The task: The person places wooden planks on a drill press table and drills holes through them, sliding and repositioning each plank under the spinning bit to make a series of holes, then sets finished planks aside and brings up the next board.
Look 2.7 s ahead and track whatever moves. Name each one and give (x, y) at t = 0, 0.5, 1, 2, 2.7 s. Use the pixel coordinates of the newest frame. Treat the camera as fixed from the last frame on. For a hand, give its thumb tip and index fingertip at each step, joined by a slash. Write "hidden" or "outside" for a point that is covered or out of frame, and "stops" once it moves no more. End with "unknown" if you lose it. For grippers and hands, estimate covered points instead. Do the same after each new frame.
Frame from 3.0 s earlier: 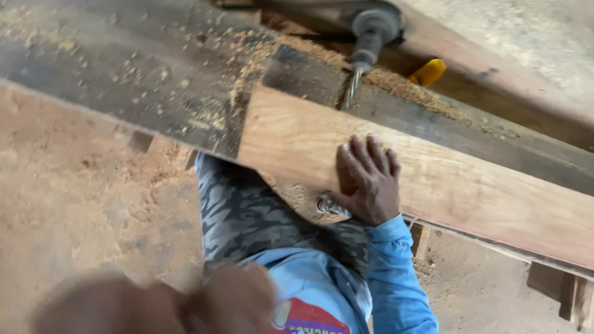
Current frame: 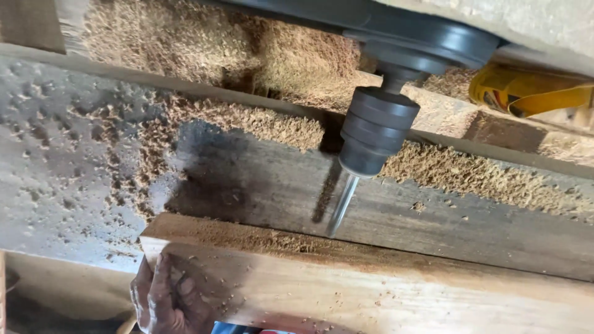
light wooden plank: (418, 297) (430, 313) (403, 301) (399, 294) (396, 287)
left hand: (182, 276)/(162, 255) (184, 284)/(170, 259) (191, 256)/(175, 243) (194, 253)/(177, 230) (190, 244)/(177, 220)

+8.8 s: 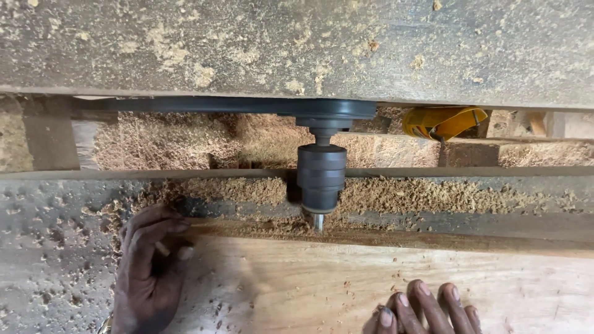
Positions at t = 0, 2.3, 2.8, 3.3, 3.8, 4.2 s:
light wooden plank: (427, 283) (452, 312) outside outside (418, 286) (422, 283)
left hand: (191, 246)/(179, 227) (188, 237)/(173, 239) outside/(166, 326) outside/(164, 320) (146, 311)/(167, 296) (145, 306)/(167, 288)

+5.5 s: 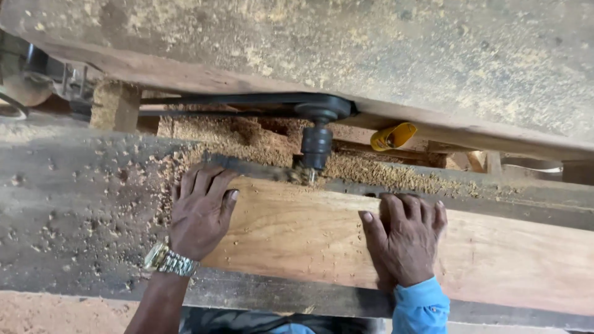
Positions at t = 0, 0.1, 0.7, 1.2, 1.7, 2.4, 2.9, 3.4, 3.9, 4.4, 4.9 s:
light wooden plank: (422, 249) (416, 249) (384, 229) (369, 228) (364, 232) (367, 223) (365, 221) (364, 215) (360, 215) (358, 213) (356, 210)
left hand: (237, 194)/(235, 170) (237, 201)/(232, 178) (236, 219)/(232, 201) (228, 225)/(225, 215) (225, 218)/(225, 208) (226, 218)/(224, 209) (229, 216)/(227, 207) (229, 213)/(226, 205) (227, 212)/(226, 203) (229, 203)/(226, 197) (228, 199)/(226, 189)
right hand: (366, 213)/(384, 193) (363, 221)/(380, 202) (359, 226)/(375, 208) (370, 245)/(390, 229) (371, 257)/(389, 238) (362, 228)/(377, 214) (360, 223)/(375, 211) (354, 213)/(367, 203) (357, 213)/(369, 207) stops

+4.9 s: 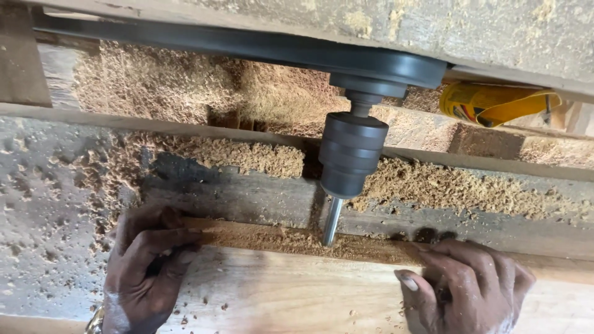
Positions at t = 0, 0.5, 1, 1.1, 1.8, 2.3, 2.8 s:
light wooden plank: (413, 295) (420, 289) (419, 276) (419, 275) (439, 273) (475, 327) (421, 325)
left hand: (195, 247)/(189, 233) (195, 236)/(192, 221) (199, 221)/(193, 206) (199, 217)/(193, 202) (193, 192)/(196, 174) (197, 243)/(193, 230) (198, 296)/(195, 284)
right hand: (406, 267)/(430, 255) (407, 262)/(433, 251) (413, 254)/(437, 242) (413, 255)/(438, 241) (429, 233)/(447, 223) (416, 279)/(434, 250) (385, 307)/(410, 283)

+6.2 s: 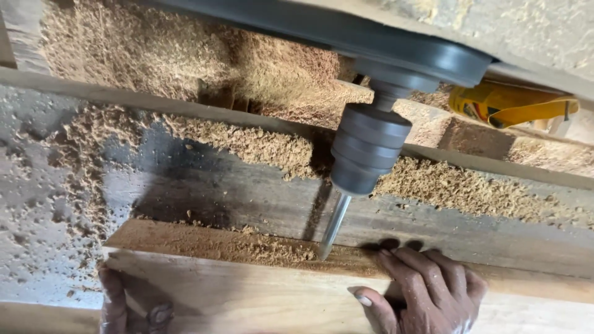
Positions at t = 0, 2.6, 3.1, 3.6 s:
light wooden plank: (394, 299) (384, 306) (400, 331) (413, 326)
right hand: (356, 286)/(386, 257) (353, 280)/(385, 259) (385, 307)/(411, 286) outside/(434, 313)

